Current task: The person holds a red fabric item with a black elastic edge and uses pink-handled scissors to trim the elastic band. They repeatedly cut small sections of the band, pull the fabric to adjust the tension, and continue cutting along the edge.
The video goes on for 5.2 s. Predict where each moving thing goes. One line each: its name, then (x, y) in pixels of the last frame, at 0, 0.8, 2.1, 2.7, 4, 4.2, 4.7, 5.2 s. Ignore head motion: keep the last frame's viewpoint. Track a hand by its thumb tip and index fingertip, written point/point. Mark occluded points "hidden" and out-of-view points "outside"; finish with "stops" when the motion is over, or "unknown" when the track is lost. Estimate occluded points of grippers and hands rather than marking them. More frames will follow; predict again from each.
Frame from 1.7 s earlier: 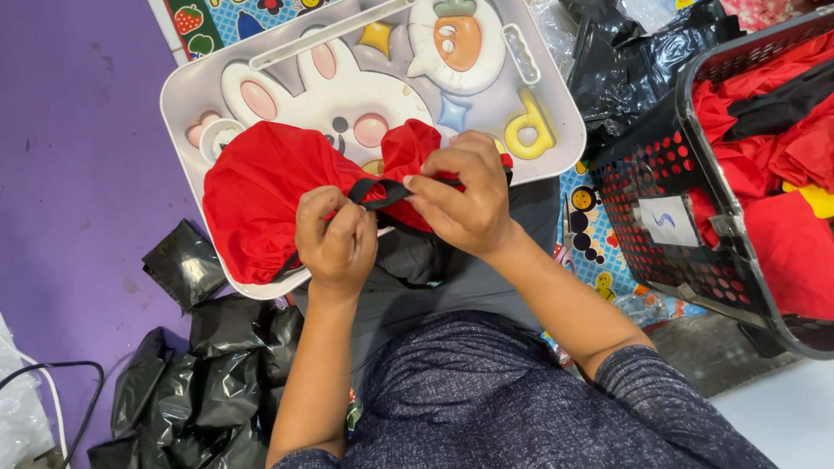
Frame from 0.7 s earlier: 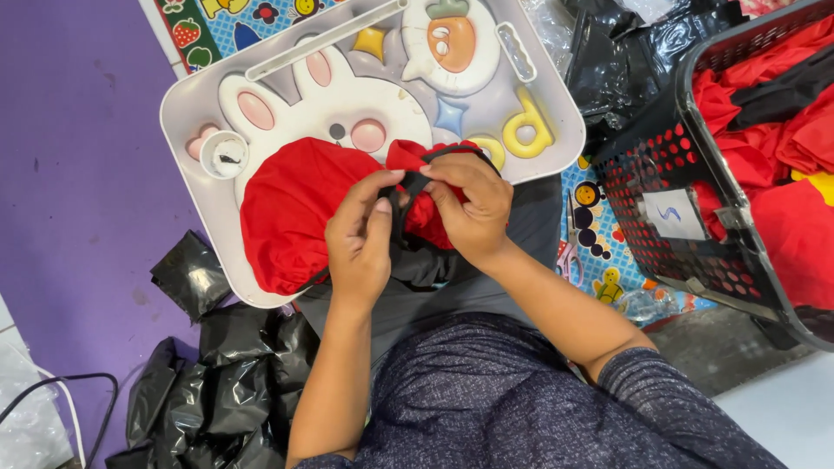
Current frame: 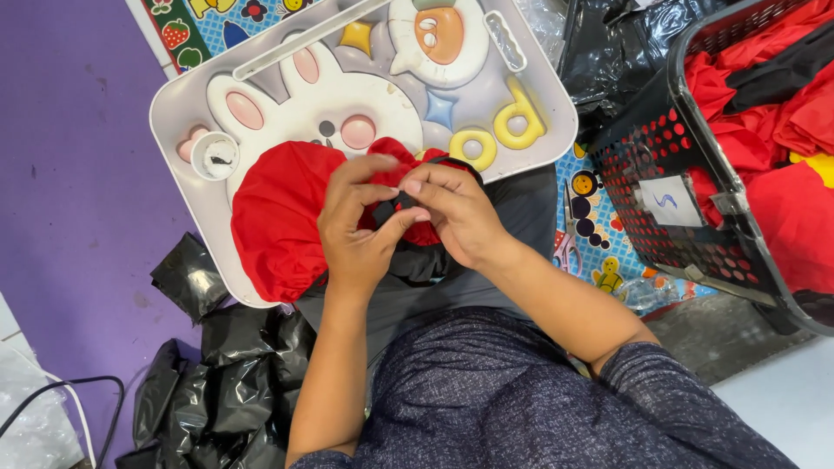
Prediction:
red fabric cover with black elastic edge: (326, 206) (342, 218) (320, 237) (322, 241) (332, 242) stops
pink-handled scissors: (568, 234) (570, 237) (477, 227) (466, 225) (474, 229) (464, 236) stops
left hand: (430, 202)/(399, 192) (372, 173)/(371, 173) (385, 211)/(389, 199) (386, 232)/(395, 216) (389, 220)/(397, 209) stops
right hand: (413, 181)/(402, 189) (563, 267)/(576, 262) (499, 277)/(506, 236) (503, 259)/(497, 235) (487, 278)/(502, 246) (488, 274)/(491, 249) (493, 265)/(491, 247) (493, 265)/(499, 244)

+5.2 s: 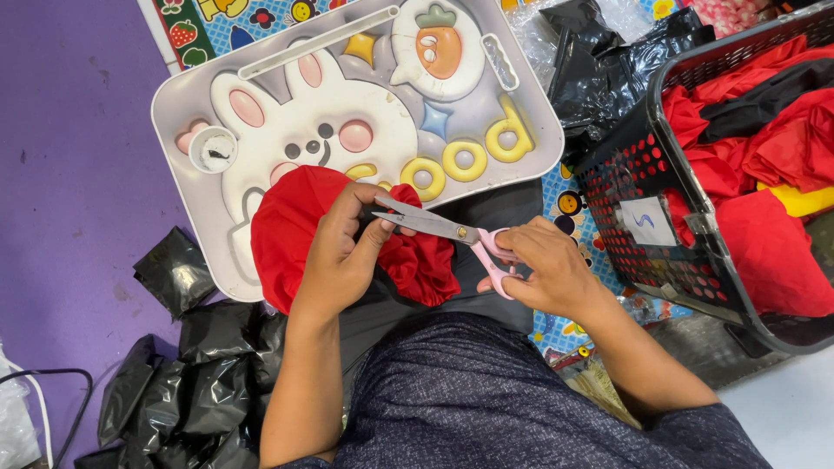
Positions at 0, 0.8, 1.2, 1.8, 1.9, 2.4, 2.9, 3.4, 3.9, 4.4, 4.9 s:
red fabric cover with black elastic edge: (336, 234) (333, 233) (335, 231) (335, 231) (333, 231) (334, 231) (334, 231) (325, 225) (321, 225) (354, 221) (345, 219)
pink-handled scissors: (465, 234) (474, 231) (519, 169) (472, 149) (472, 149) (456, 140) (452, 138) (440, 136) (454, 125) (488, 100) (413, 181)
left hand: (393, 214)/(399, 207) (392, 215)/(396, 207) (403, 224)/(393, 221) (424, 246)/(394, 231) (421, 261)/(394, 230) (377, 229)/(389, 221) (398, 231)/(388, 222) (355, 218)/(373, 174) (385, 216)/(371, 208) (320, 212)/(334, 217) (352, 210)/(348, 225)
right hand: (487, 271)/(493, 250) (491, 275)/(500, 252) (475, 248)/(495, 220) (410, 232)/(441, 208) (412, 230)/(443, 205) (406, 225)/(431, 203) (413, 226)/(434, 205) (396, 223)/(425, 197) (397, 200)/(427, 181) (435, 178)/(465, 158) (387, 242)/(409, 214)

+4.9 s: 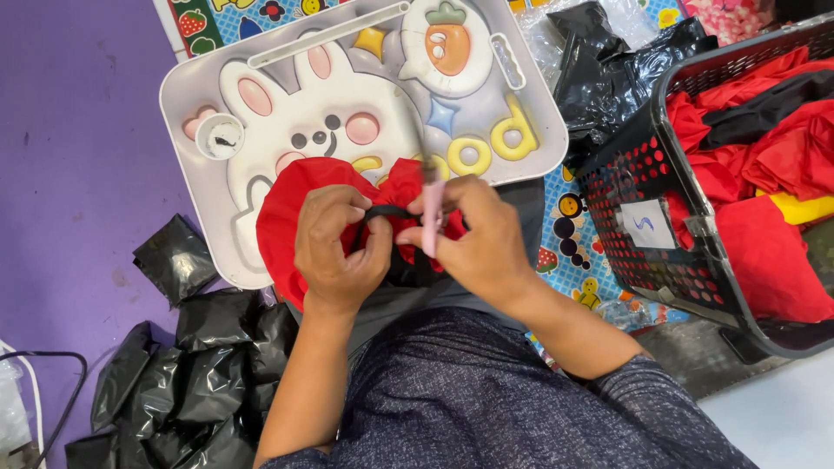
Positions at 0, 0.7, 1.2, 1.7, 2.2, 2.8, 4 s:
red fabric cover with black elastic edge: (358, 208) (365, 185) (353, 197) (367, 210) (357, 211) (317, 138) (353, 168)
pink-handled scissors: (429, 172) (573, 50) (612, 104) (585, 220) (569, 227) stops
left hand: (366, 200)/(362, 213) (238, 201)/(215, 217) (250, 220)/(214, 216) (293, 260)/(333, 229) (291, 231)/(286, 197) (212, 175)/(226, 124) (354, 199)/(385, 205)
right hand: (397, 234)/(421, 207) (497, 108)/(529, 100) (562, 156)/(595, 156) (568, 248)/(581, 251) (566, 238)/(574, 243) (398, 167)/(400, 154) (448, 177)/(446, 167)

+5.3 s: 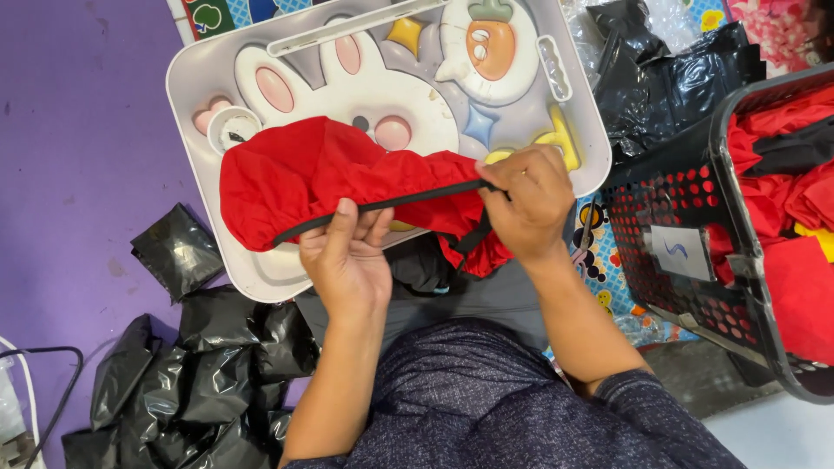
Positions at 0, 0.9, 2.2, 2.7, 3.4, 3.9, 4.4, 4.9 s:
red fabric cover with black elastic edge: (358, 185) (364, 137) (380, 140) (380, 140) (384, 135) (377, 134) (383, 141) (383, 137)
left hand: (342, 203)/(332, 201) (330, 184)/(337, 188) unknown
right hand: (480, 166)/(480, 172) (449, 164)/(460, 126) (468, 137)/(467, 107) (472, 140)/(471, 108) (485, 146)/(476, 110) (449, 170)/(449, 142) (495, 138)/(484, 138) (521, 144)/(509, 141)

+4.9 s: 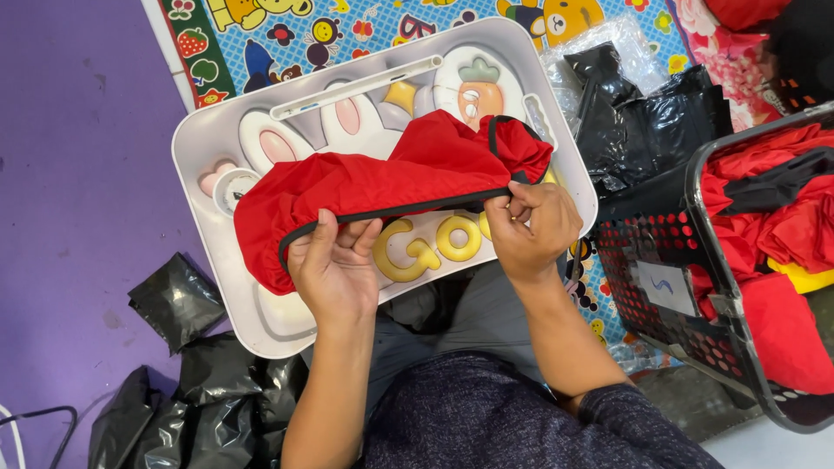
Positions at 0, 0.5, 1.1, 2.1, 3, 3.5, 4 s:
red fabric cover with black elastic edge: (384, 185) (386, 190) (373, 203) (374, 204) (398, 191) (408, 191) (422, 187)
left hand: (320, 214)/(322, 220) (336, 217)/(336, 219) (303, 215)/(332, 219) (303, 222)/(325, 227) (344, 231)/(364, 244) (296, 238)/(311, 232) (335, 242)/(330, 236)
right hand: (521, 187)/(509, 187) (481, 192)/(476, 196) (458, 206)/(444, 221) (487, 194)/(486, 199) (471, 199)/(469, 206) (505, 189)/(510, 188) (409, 248)/(420, 226)

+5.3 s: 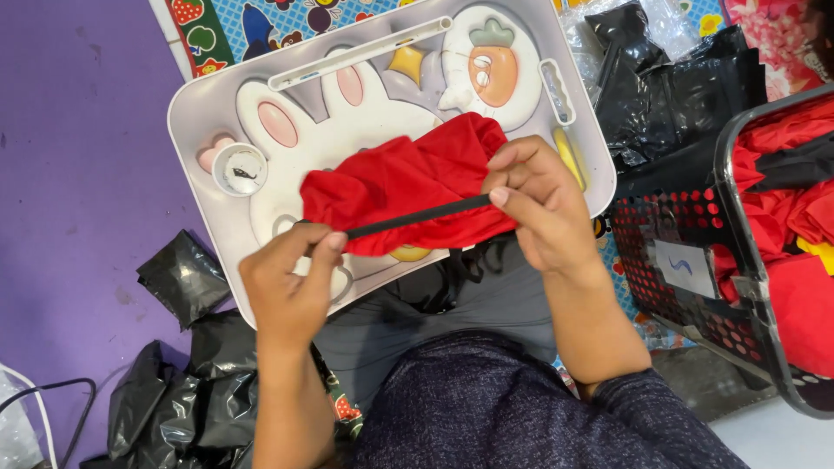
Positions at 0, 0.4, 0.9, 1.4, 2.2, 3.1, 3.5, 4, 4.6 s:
red fabric cover with black elastic edge: (410, 189) (412, 194) (369, 162) (386, 177) (388, 182) (405, 173) (404, 179) (409, 198) (403, 202)
left hand: (342, 227)/(343, 241) (317, 235)/(320, 253) (209, 192)/(209, 195) (284, 178)/(277, 193) (236, 222)/(244, 161) (307, 172)/(300, 110) (394, 206)/(395, 204) (308, 213)/(306, 225) (290, 190)/(298, 194)
right hand: (499, 191)/(499, 162) (519, 182)/(524, 161) (526, 158)/(531, 152) (506, 157)/(522, 150) (548, 166)/(534, 175) (528, 187)/(534, 178) (515, 188)/(513, 182) (554, 164)/(552, 175) (541, 170)/(542, 178)

